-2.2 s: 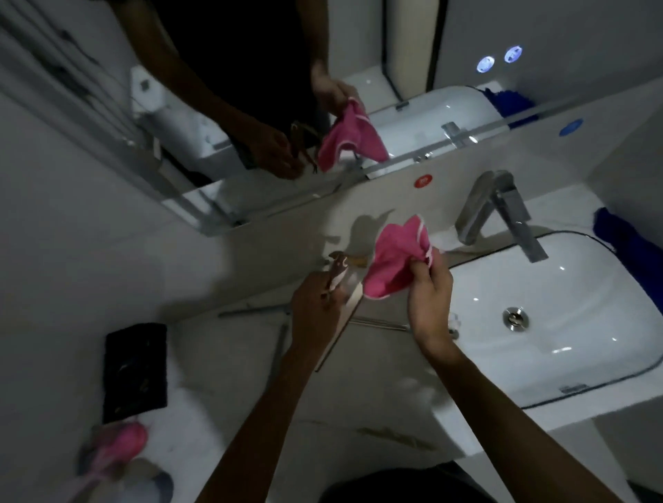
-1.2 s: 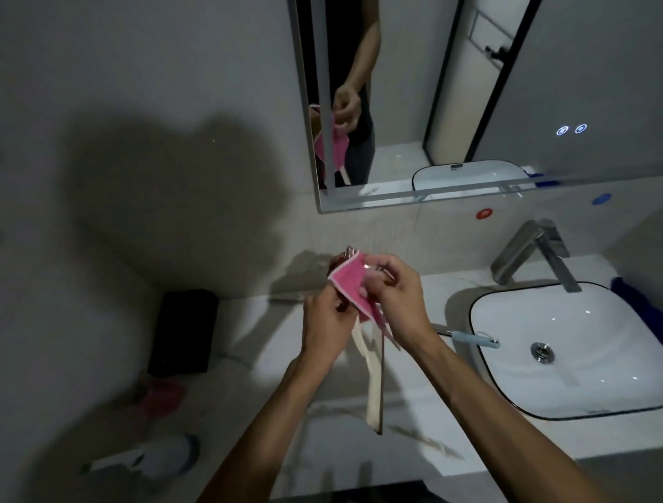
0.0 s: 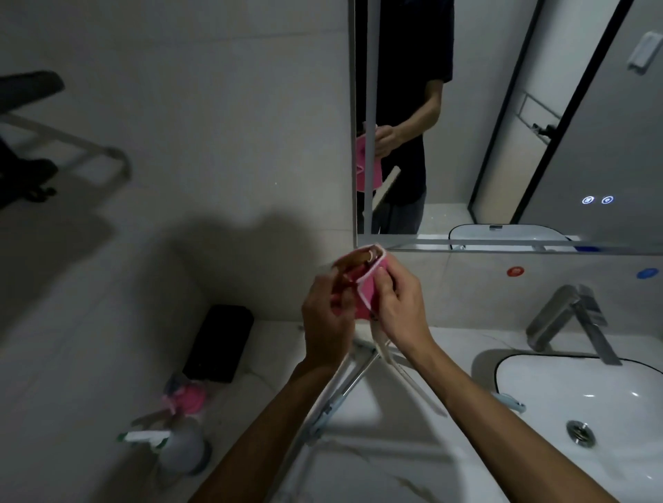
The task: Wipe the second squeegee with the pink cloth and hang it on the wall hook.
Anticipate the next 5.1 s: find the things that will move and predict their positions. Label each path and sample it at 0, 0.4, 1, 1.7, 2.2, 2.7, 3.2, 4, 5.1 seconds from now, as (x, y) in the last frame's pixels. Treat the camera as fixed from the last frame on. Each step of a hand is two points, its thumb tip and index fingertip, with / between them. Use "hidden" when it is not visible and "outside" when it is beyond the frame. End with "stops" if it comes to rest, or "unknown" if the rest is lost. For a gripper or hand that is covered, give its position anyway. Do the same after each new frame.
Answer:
pink cloth with white trim: (367, 284) (356, 298) (368, 307) (383, 320) (379, 313) (385, 318) (372, 324) (376, 341) (368, 309)
cream squeegee with brown strap: (379, 337) (375, 351) (371, 371) (400, 365) (399, 352) (390, 376) (390, 364) (378, 323) (390, 339)
left hand: (351, 283)/(349, 274) (356, 283)/(355, 278) (358, 284)/(362, 281) (385, 272)/(393, 271) (379, 282)/(386, 272) (379, 287)/(379, 282) (345, 270)/(328, 270) (364, 260)/(353, 248) (370, 266)/(358, 278)
right hand: (378, 267)/(361, 260) (367, 281)/(361, 259) (369, 296)/(365, 278) (395, 293)/(396, 263) (387, 288)/(380, 263) (373, 305)/(374, 280) (374, 308)/(371, 304) (381, 336)/(381, 339) (362, 287)/(359, 285)

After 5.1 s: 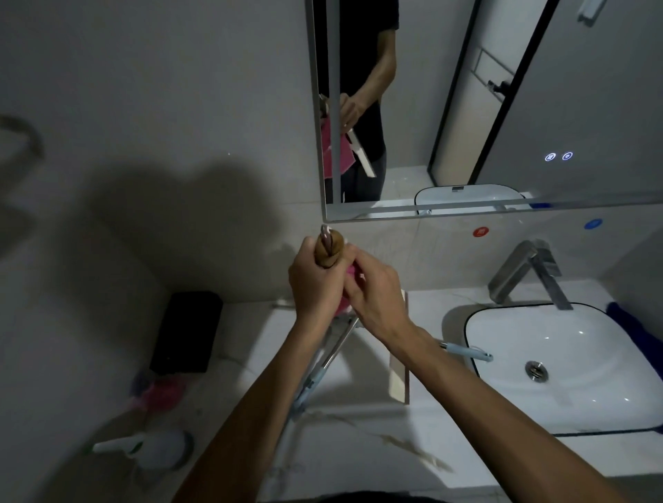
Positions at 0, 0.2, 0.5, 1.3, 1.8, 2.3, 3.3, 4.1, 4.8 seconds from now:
pink cloth with white trim: (348, 287) (346, 278) (343, 262) (333, 279) (361, 252) (373, 271) (383, 253) (383, 260) (361, 271)
cream squeegee with brown strap: (373, 316) (341, 252) (333, 245) (335, 252) (320, 263) (324, 262) (355, 283) (360, 298) (333, 295)
left hand: (347, 242)/(335, 256) (341, 230)/(349, 249) (340, 233)/(339, 252) (326, 226)/(325, 227) (309, 246)/(309, 246) (311, 250)/(303, 235) (353, 250)/(353, 252) (349, 225)/(355, 240) (298, 234)/(310, 241)
right hand: (340, 266)/(336, 263) (349, 258)/(341, 260) (341, 251)/(334, 236) (344, 280)/(344, 274) (377, 234)/(369, 232) (366, 265)/(369, 262) (380, 262)/(375, 252) (381, 250)/(379, 243) (359, 259)/(354, 253)

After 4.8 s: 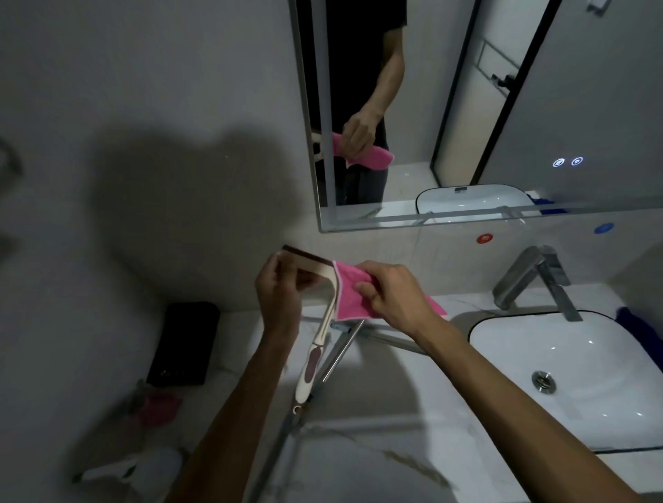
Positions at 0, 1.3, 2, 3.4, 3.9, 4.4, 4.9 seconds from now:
pink cloth with white trim: (355, 292) (376, 278) (363, 301) (373, 279) (347, 315) (356, 313) (369, 279)
cream squeegee with brown strap: (326, 319) (386, 321) (385, 311) (342, 321) (324, 289) (329, 286) (351, 322)
left hand: (288, 255)/(301, 261) (332, 292)/(333, 306) (335, 284)/(346, 278) (351, 304)/(342, 286) (328, 289)/(327, 291) (329, 302)/(333, 276) (317, 317)/(323, 312)
right hand: (353, 280)/(348, 273) (373, 257)/(372, 248) (353, 285)/(357, 266) (381, 256)/(376, 248) (338, 313)/(348, 315) (361, 311)/(367, 317) (368, 268)/(365, 274)

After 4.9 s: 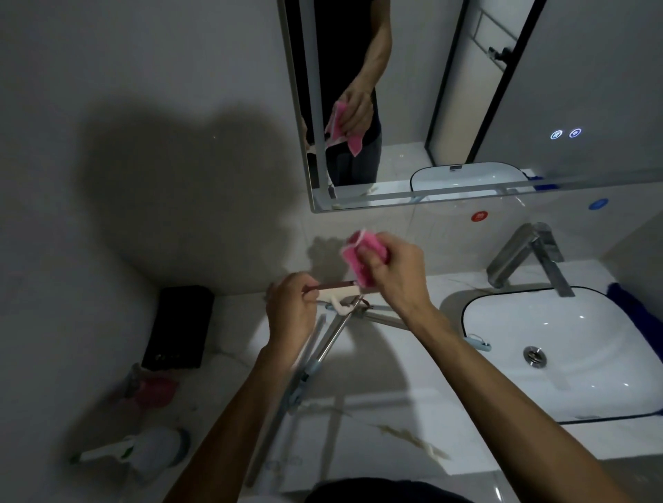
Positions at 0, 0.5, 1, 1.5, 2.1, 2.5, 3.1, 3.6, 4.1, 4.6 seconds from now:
pink cloth with white trim: (363, 256) (386, 254) (344, 270) (351, 272) (353, 280) (349, 261) (346, 268) (376, 253) (366, 265) (365, 285)
cream squeegee with brown strap: (345, 301) (340, 275) (346, 264) (355, 260) (366, 261) (366, 271) (363, 286) (400, 268) (394, 251) (377, 255)
left hand: (310, 297)/(316, 291) (304, 278)/(304, 282) (329, 276)/(324, 280) (331, 279)/(329, 279) (346, 281)/(345, 276) (348, 289)/(346, 286) (356, 286)/(351, 292) (392, 262)/(390, 270) (371, 258)/(377, 248) (366, 252)/(372, 246)
right hand: (362, 245)/(358, 251) (394, 236)/(394, 236) (355, 270)/(349, 230) (353, 255)/(361, 238) (348, 272)/(352, 267) (358, 248)/(358, 241) (359, 257)/(359, 251) (399, 238)/(400, 234) (389, 261)/(389, 255) (371, 272)/(377, 270)

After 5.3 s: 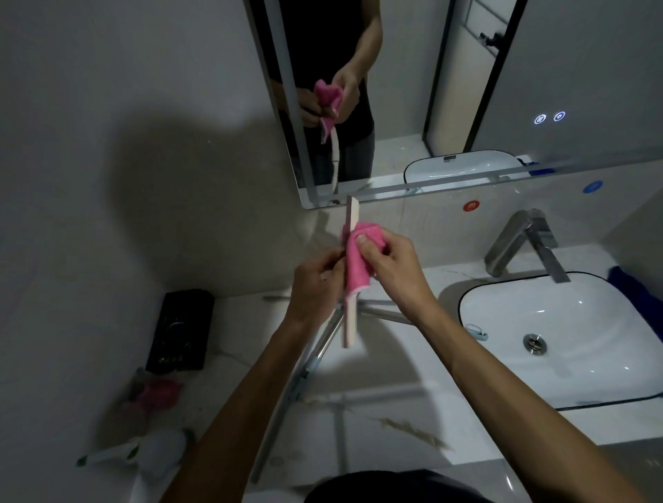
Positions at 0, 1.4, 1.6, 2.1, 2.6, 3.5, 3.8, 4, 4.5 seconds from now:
pink cloth with white trim: (360, 256) (357, 343) stops
cream squeegee with brown strap: (351, 290) (306, 280) (312, 285) (278, 275) (250, 315) outside outside outside hidden
left hand: (345, 257)/(355, 260) (287, 266)/(286, 262) (302, 265)/(305, 265) (287, 292)/(286, 313) (251, 301)/(247, 303) outside outside outside unknown
right hand: (359, 239)/(352, 241) (338, 292)/(348, 261) (329, 279)/(319, 277) (321, 272)/(316, 279) (273, 298)/(290, 263) outside outside outside unknown

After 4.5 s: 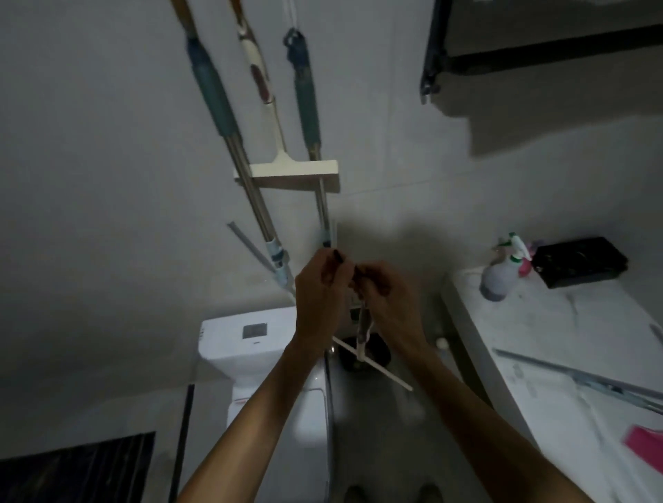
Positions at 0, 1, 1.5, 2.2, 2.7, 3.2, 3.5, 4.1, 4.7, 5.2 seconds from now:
cream squeegee with brown strap: (363, 337) (324, 403) (198, 392) (179, 409) (159, 379) (149, 409) (133, 357) (104, 284) (114, 168) (140, 131)
left hand: (346, 262)/(349, 265) (278, 323)/(288, 336) (185, 344)/(190, 367) (153, 341)/(164, 340) (168, 317)/(175, 323) (162, 325)/(158, 335) (140, 296)/(142, 304) (88, 166)/(99, 174) outside/(69, 1) outside
right hand: (358, 278)/(352, 275) (289, 318)/(284, 322) (199, 341)/(198, 349) (162, 330)/(160, 338) (179, 307)/(172, 312) (186, 315)/(174, 326) (153, 287)/(146, 295) (88, 149)/(84, 159) outside outside

